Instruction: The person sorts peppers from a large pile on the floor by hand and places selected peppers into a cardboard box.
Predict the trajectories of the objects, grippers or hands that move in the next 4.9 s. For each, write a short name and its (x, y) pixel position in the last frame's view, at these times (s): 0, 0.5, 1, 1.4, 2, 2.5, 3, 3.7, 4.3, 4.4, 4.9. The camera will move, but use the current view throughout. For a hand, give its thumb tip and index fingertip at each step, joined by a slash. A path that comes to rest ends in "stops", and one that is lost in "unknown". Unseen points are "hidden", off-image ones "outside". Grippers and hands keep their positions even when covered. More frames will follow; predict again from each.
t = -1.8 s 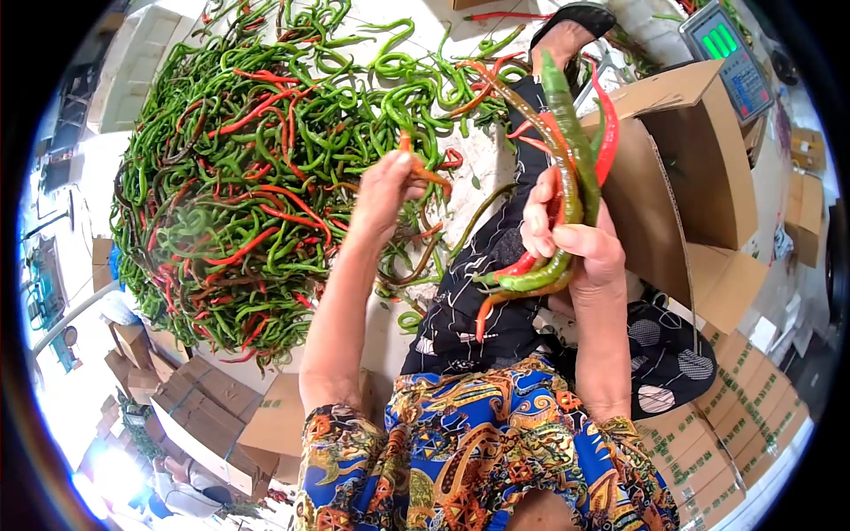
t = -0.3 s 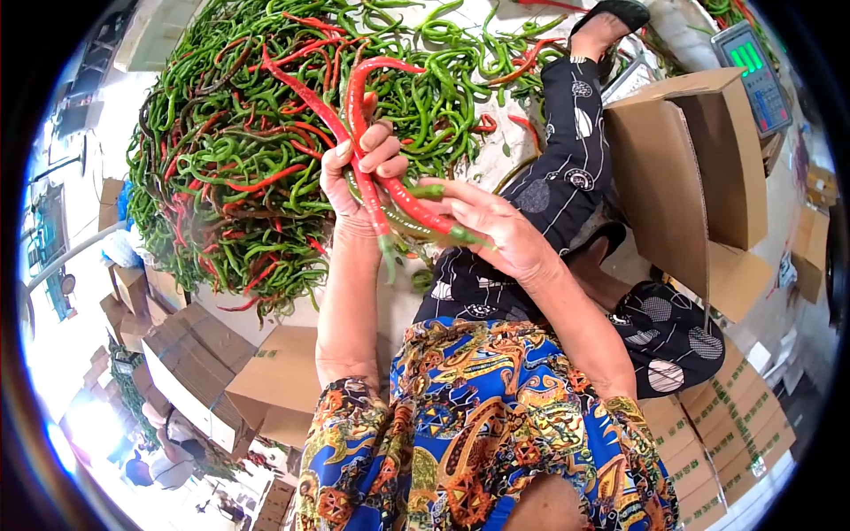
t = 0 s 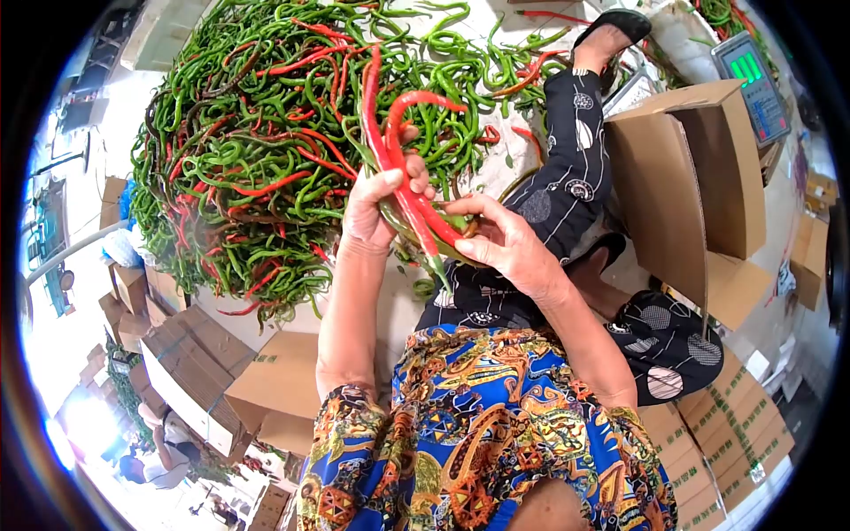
bunch of red and green peppers: (401, 186) (419, 173) (324, 227) (242, 418) hidden hidden hidden hidden hidden hidden hidden
bunch of brownish and green peppers: (439, 232) (439, 232) (439, 232) (439, 232) (439, 232) (428, 253) (488, 137) (576, 139) (588, 134) stops
thin orange-red pepper: hidden hidden hidden (419, 206) (419, 206) (419, 206) (430, 201) (410, 264) (462, 254) stops
long olive-green pepper: (518, 182) (518, 182) (518, 182) (518, 182) (518, 182) (518, 182) (518, 182) (518, 182) (506, 175) (507, 173) (480, 173)
left hand: (396, 174)/(412, 130) (431, 189)/(433, 154) (319, 206)/(329, 183) (225, 414)/(227, 399) (244, 298)/(240, 287) (399, 248)/(401, 256) (399, 195)/(397, 186) (404, 272)/(403, 278) (496, 203)/(492, 193) (498, 203)/(491, 198) (467, 199)/(467, 204)
right hand: (460, 244)/(453, 216) (465, 251)/(455, 228) (472, 184)/(467, 174) (457, 193)/(454, 184) (492, 164)/(487, 155) (500, 158)/(492, 152) (485, 162)/(474, 168) (590, 138)/(555, 126) (597, 134)/(563, 119) stops

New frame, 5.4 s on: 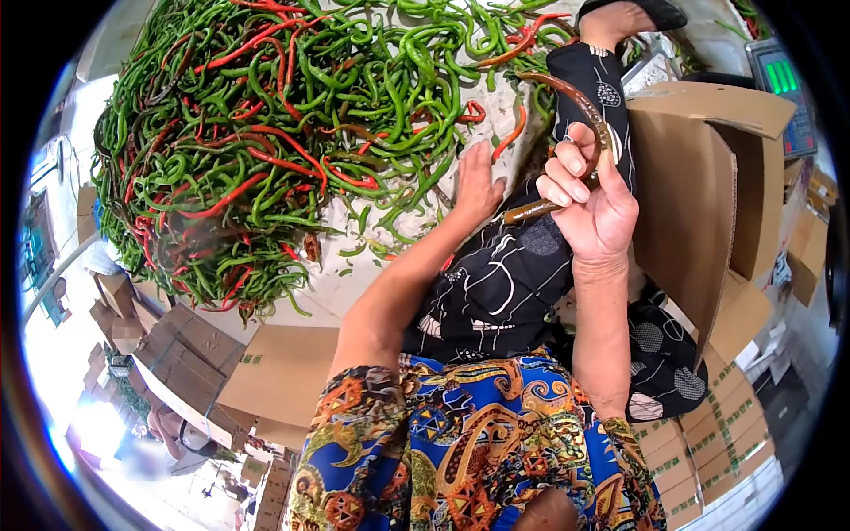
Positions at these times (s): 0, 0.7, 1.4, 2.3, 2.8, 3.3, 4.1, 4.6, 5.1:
bunch of brownish and green peppers: (599, 137) (591, 143) (543, 147) (542, 139) (475, 183) (457, 209) (456, 217) (468, 206) (482, 193)
short brown-orange pepper: hidden (438, 190) (393, 181) hidden hidden hidden hidden hidden hidden
long orange-red pepper: hidden hidden hidden hidden (399, 136) (410, 157) (431, 199) (436, 200) (432, 65)
left hand: (497, 171)/(490, 145) (400, 232)/(401, 219) (370, 158)/(382, 151) (392, 164)/(395, 145) (447, 223)/(439, 213) (381, 158)/(378, 151) (370, 240)/(372, 242) (393, 244)/(375, 219) (378, 95)/(380, 95)
right hand: (614, 154)/(574, 127) (598, 151)/(558, 125) (537, 134)/(511, 127) (531, 127)/(513, 122) (439, 185)/(435, 177) (432, 189)/(408, 185) (447, 201)/(438, 174) (461, 181)/(462, 168) (480, 161)/(473, 162)

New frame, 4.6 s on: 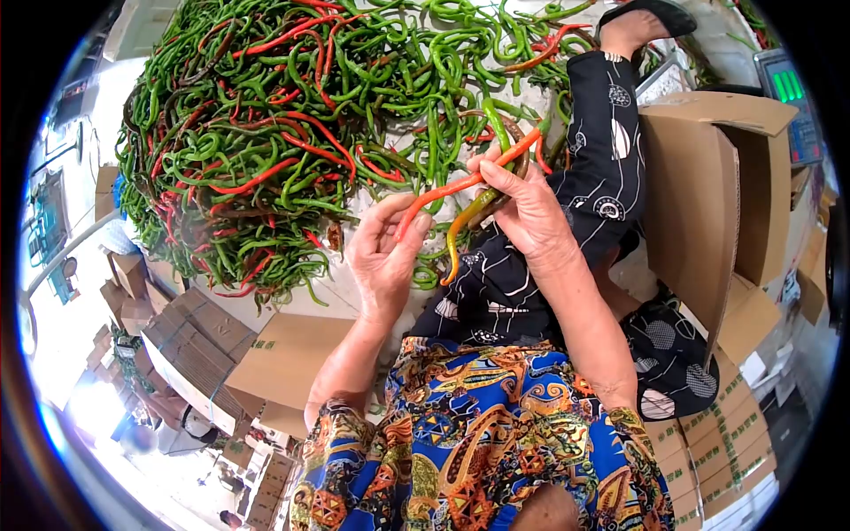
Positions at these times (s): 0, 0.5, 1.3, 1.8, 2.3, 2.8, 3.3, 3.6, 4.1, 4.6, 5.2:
bunch of brownish and green peppers: (494, 189) (505, 181) (529, 165) (530, 162) (501, 174) (507, 166) (513, 163) (517, 173) (530, 171) (511, 168) (499, 169)
long orange-red pepper: (465, 182) (465, 62) hidden hidden hidden hidden hidden hidden hidden hidden hidden
slim red pepper: (379, 171) (379, 171) (379, 171) (379, 171) (379, 171) (379, 171) (377, 171) (378, 191) hidden hidden hidden
curved green pepper: hidden hidden hidden hidden hidden hidden hidden hidden (385, 138) (393, 98) (460, 90)
left hand: (423, 221)/(407, 197) (416, 85)/(417, 86) (424, 132)/(420, 120) (436, 141)/(432, 138) (414, 233)/(419, 222) (394, 210)/(393, 200) (370, 163)/(366, 165) (374, 183)/(378, 186) (406, 153)/(407, 148) (409, 181)/(407, 153) (456, 174)/(458, 147)
right hand: (488, 166)/(489, 156) (504, 152)/(498, 154) (531, 154)/(524, 155) (526, 152)/(519, 149) (492, 163)/(486, 155) (487, 167)/(486, 159) (500, 153)/(487, 144) (536, 146)/(510, 148) (540, 149)/(524, 151) (512, 167)/(496, 153) (498, 173)/(484, 152)

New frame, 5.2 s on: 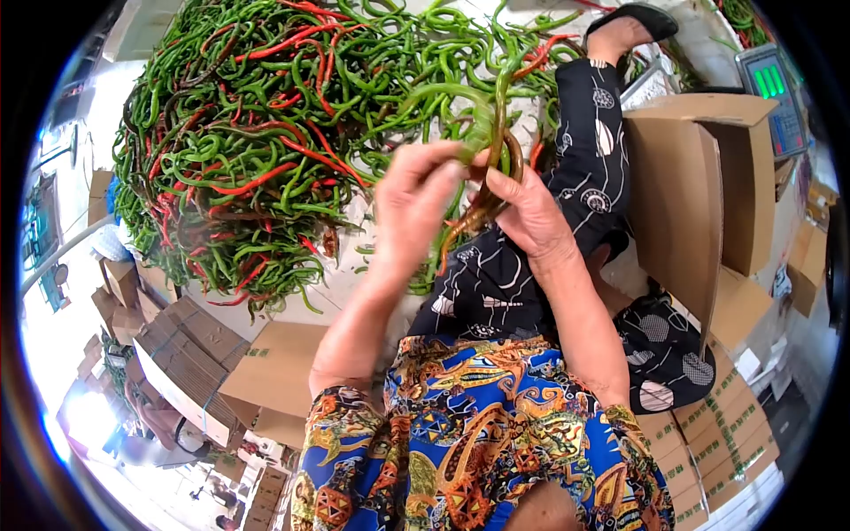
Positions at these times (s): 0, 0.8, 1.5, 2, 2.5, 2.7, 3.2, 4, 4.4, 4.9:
bunch of brownish and green peppers: (494, 166) (512, 161) (479, 174) (503, 155) (505, 148) (504, 150) (503, 163) (548, 172) (538, 155) (508, 156)
curled brown pepper: hidden (373, 145) (454, 161) hidden hidden hidden hidden hidden hidden hidden
wavy red pepper: hidden hidden hidden hidden hidden hidden (410, 115) (410, 115) (410, 115) (427, 100)
left hand: (455, 171)/(457, 146) (370, 160)/(376, 163) (415, 180)/(434, 191) (402, 118)/(392, 117) (402, 102)/(405, 111) (405, 111)/(401, 118) (401, 208)/(402, 204) (482, 98)/(487, 102) (395, 168)/(383, 158) (440, 172)/(428, 166)
right hand: (494, 170)/(480, 152) (500, 154)/(495, 147) (479, 172)/(463, 153) (494, 158)/(492, 145) (493, 157)/(491, 143) (493, 157)/(492, 142) (494, 155)/(491, 143) (548, 190)/(535, 169) (543, 159)/(532, 141) (496, 147)/(495, 136)

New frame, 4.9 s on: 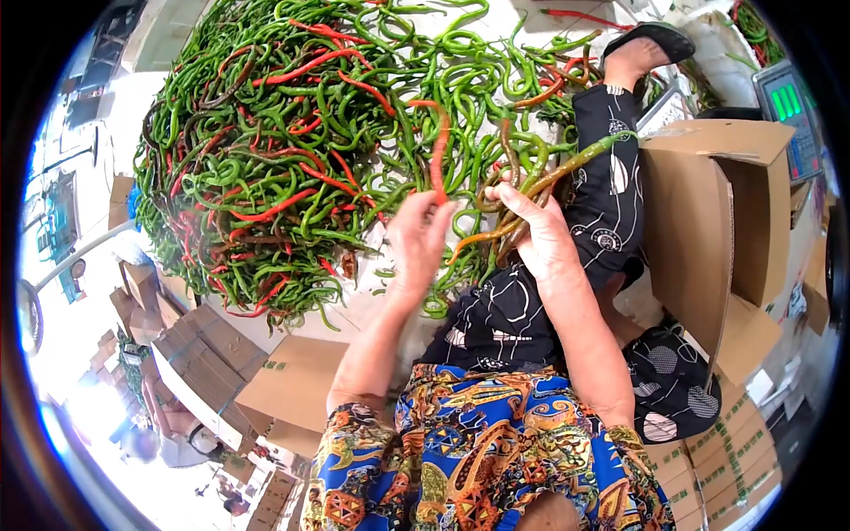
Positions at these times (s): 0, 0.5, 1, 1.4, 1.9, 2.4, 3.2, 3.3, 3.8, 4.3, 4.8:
hooked olive-green pepper: hidden (421, 173) (391, 180) (399, 157) hidden hidden hidden hidden hidden hidden hidden
long green pepper: hidden hidden hidden hidden hidden hidden (418, 163) (426, 175) (482, 180) hidden hidden
left hand: (454, 209)/(443, 203) (435, 189)/(419, 186) (394, 219)/(404, 207) (412, 215)/(415, 202) (435, 186)/(433, 177) (387, 217)/(384, 199) (432, 187)/(430, 193) (435, 205)/(439, 206) (483, 230)/(482, 222) (441, 222)/(430, 217) (394, 223)/(397, 215)
right hand: (508, 188)/(509, 175) (506, 193)/(508, 183) (507, 191)/(506, 180) (507, 194)/(506, 180) (506, 197)/(512, 173) (507, 197)/(508, 178) (506, 195)/(505, 176) (505, 195)/(505, 176) (492, 204)/(493, 172) (503, 196)/(502, 171) (511, 193)/(506, 170)

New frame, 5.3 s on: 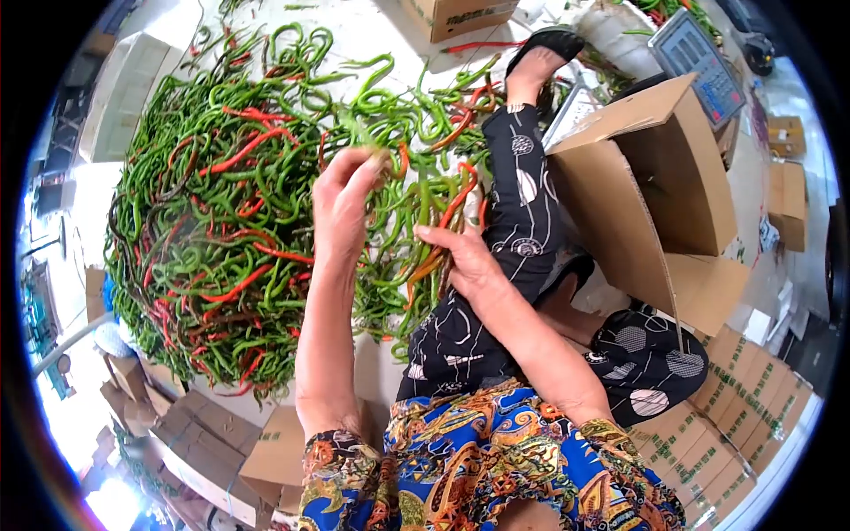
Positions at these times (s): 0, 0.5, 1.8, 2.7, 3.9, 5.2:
bunch of brownish and green peppers: (438, 228) (424, 204) (316, 325) (313, 379) (299, 486) hidden
left hand: (375, 163)/(383, 155) (430, 240)/(398, 210) (309, 360)/(318, 268) (294, 378)/(317, 303) (300, 491)/(301, 490) (410, 107)/(413, 87)
right hand: (424, 229)/(422, 203) (410, 235)/(422, 204) (433, 347)/(409, 321) (422, 406)/(401, 384) (382, 334)/(395, 333) (468, 255)/(454, 254)

